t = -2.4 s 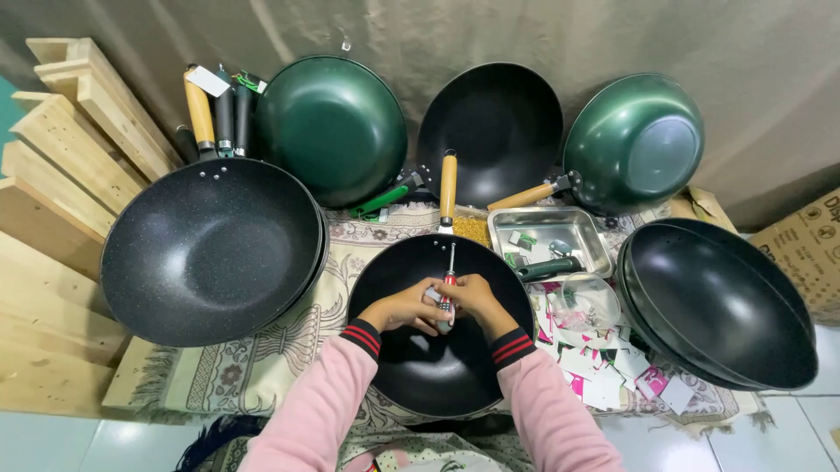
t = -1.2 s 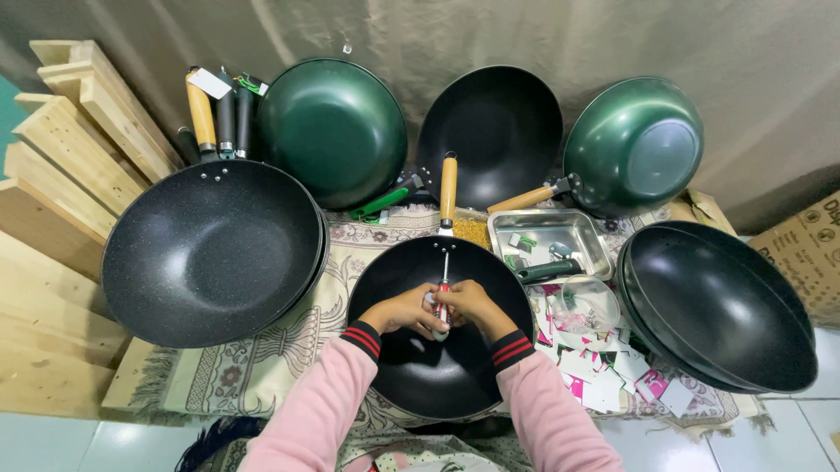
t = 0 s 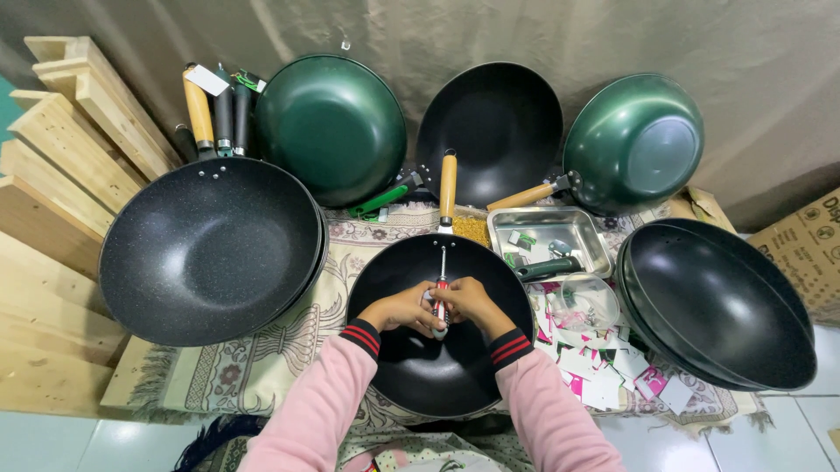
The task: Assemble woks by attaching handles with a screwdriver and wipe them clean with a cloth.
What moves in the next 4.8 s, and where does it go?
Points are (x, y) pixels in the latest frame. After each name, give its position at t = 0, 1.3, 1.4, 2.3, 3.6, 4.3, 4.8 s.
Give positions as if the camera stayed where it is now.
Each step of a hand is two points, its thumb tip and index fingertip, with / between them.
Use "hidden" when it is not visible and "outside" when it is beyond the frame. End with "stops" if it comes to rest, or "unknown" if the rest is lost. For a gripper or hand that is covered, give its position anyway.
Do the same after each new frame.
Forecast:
left hand: (448, 329)/(444, 288) (449, 327)/(444, 288) (447, 327)/(444, 288) (451, 317)/(444, 287) (447, 309)/(442, 279) (448, 316)/(445, 280) (448, 321)/(441, 281)

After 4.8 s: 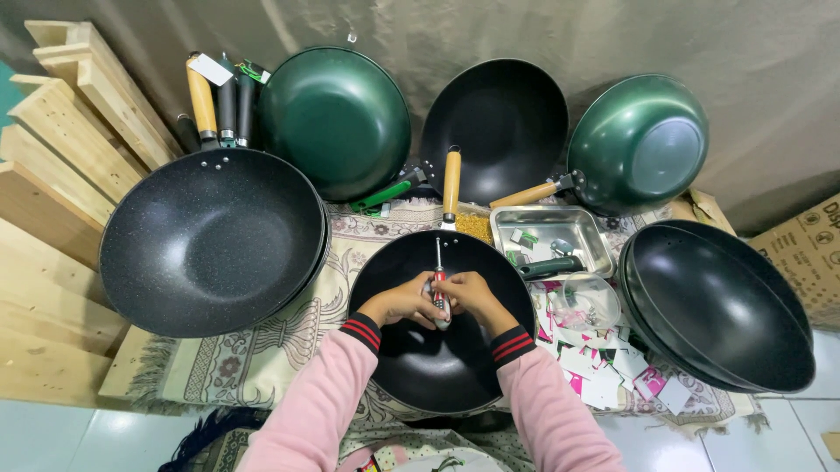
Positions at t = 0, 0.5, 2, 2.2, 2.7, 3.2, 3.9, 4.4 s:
left hand: (449, 319)/(442, 279) (449, 315)/(441, 279) (448, 328)/(443, 284) (449, 325)/(438, 285) stops
right hand: (431, 283)/(440, 294) (430, 286)/(441, 293) (430, 294)/(438, 298) (427, 299)/(439, 299) (420, 315)/(433, 307) (425, 308)/(433, 306) stops

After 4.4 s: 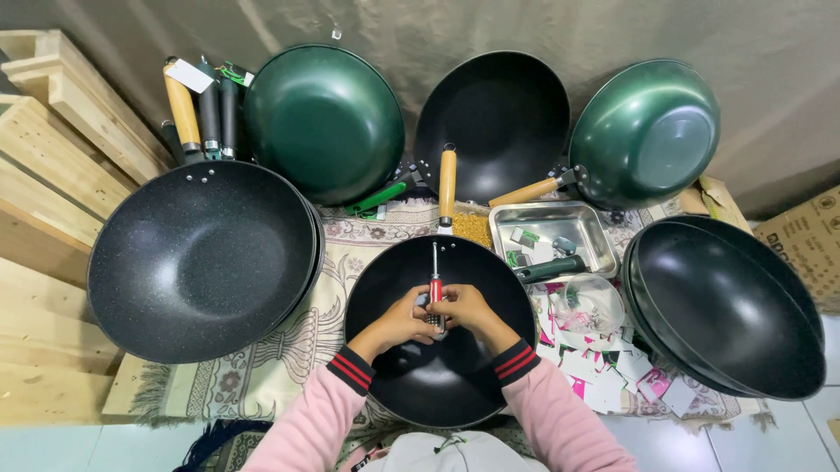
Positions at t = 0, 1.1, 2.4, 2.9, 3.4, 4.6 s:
right hand: (422, 307)/(430, 298) (428, 289)/(431, 295) stops

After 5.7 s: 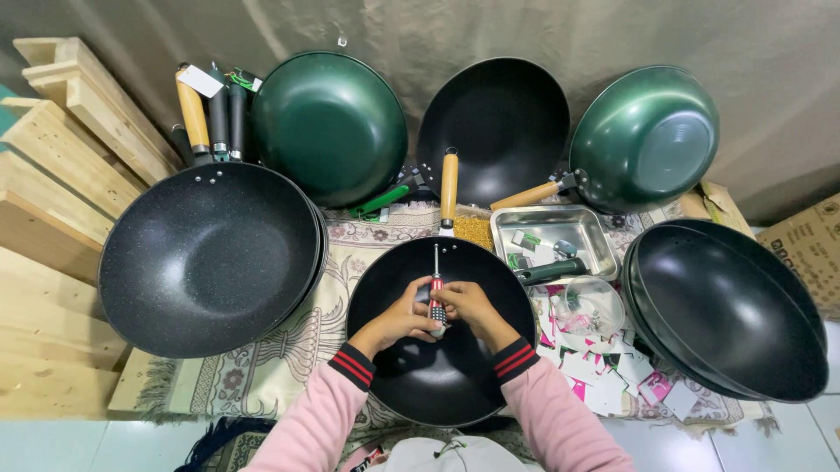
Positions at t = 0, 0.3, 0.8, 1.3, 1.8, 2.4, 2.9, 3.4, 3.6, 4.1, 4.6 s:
red-handled screwdriver: (436, 291) (437, 291) (436, 291) (437, 291) (435, 292) (435, 292) (436, 290) (434, 290) (433, 290) (507, 240) (525, 228)
left hand: (443, 328)/(432, 278) (445, 329)/(432, 278) (442, 329)/(430, 278) (443, 325)/(430, 278) (443, 332)/(434, 281) (442, 329)/(433, 280) (446, 326)/(432, 278) (445, 327)/(431, 278) (446, 333)/(431, 284) (495, 284)/(492, 238) (508, 279)/(501, 246)
right hand: (428, 292)/(432, 295) (428, 294)/(433, 297) (423, 295)/(430, 298) (429, 290)/(435, 296) (428, 291)/(432, 296) (430, 290)/(432, 295) (426, 292)/(435, 301) (428, 288)/(432, 297) (426, 298)/(429, 301) (491, 250)/(498, 242) (521, 241)/(527, 235)

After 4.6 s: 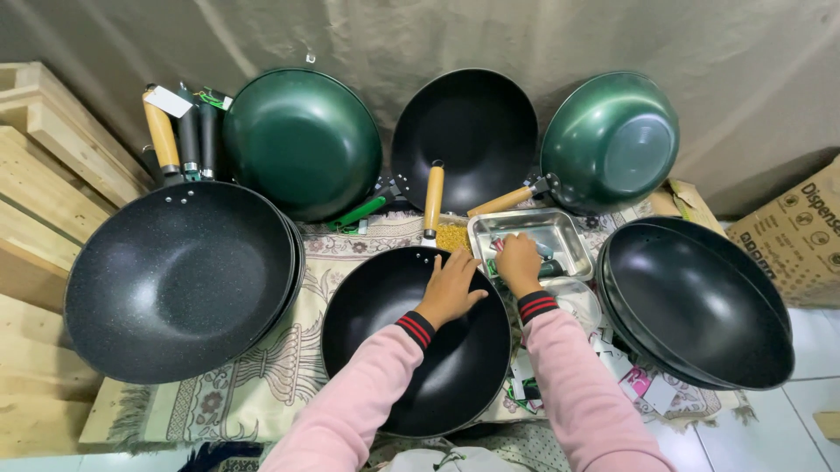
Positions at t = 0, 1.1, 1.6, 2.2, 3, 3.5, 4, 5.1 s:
black wok with wooden handle: (416, 341) (374, 337) (375, 346) stops
left hand: (488, 293)/(479, 260) (455, 282)/(446, 263) (447, 272)/(447, 260) (439, 268)/(436, 263) (440, 252)/(444, 245) (442, 258)/(444, 247) (450, 237)/(453, 224) (440, 227)/(439, 228)
right hand: (501, 252)/(507, 246) (478, 251)/(481, 253) (465, 251)/(471, 250) (456, 246)/(454, 250) (460, 243)/(460, 245) (454, 243)/(452, 247) (452, 225)/(449, 224) (465, 227)/(461, 218)

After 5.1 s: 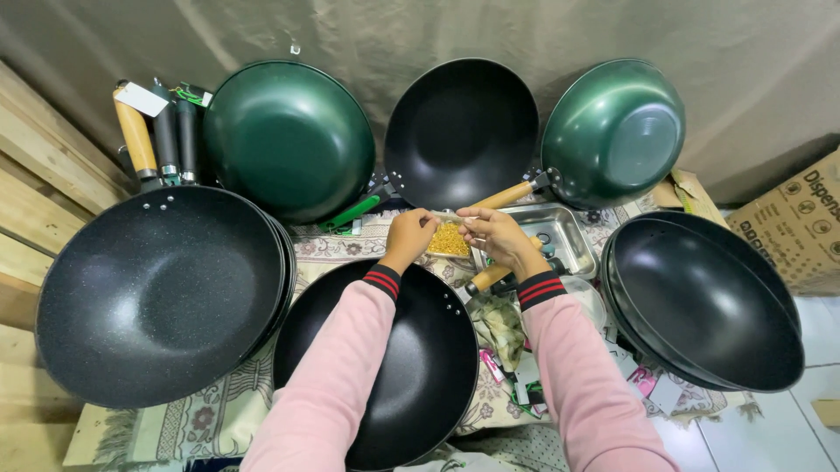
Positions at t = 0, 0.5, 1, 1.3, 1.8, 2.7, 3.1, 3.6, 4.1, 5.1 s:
small gold safety pin: (450, 219) (473, 245) (487, 249) (519, 244) (524, 244) (525, 247) (527, 250) (478, 272) (463, 278) (456, 284)
pink and white paper tag: hidden hidden hidden hidden hidden hidden (514, 276) (471, 273) (458, 280) (456, 282)
left hand: (437, 221)/(436, 222) (477, 249)/(476, 247) (487, 249)/(481, 252) (519, 287)/(518, 281) (511, 340)/(528, 332) (526, 329)/(525, 321) (508, 277)/(517, 269) (478, 290)/(473, 261) (462, 296)/(458, 264) (455, 285)/(456, 261)
right hand: (463, 222)/(458, 212) (473, 240)/(468, 228) (489, 257)/(489, 247) (519, 244)/(520, 241) (524, 247)/(524, 243) (523, 251)/(524, 247) (527, 251)/(527, 244) (476, 276)/(476, 269) (461, 281)/(461, 273) (456, 286)/(456, 278)

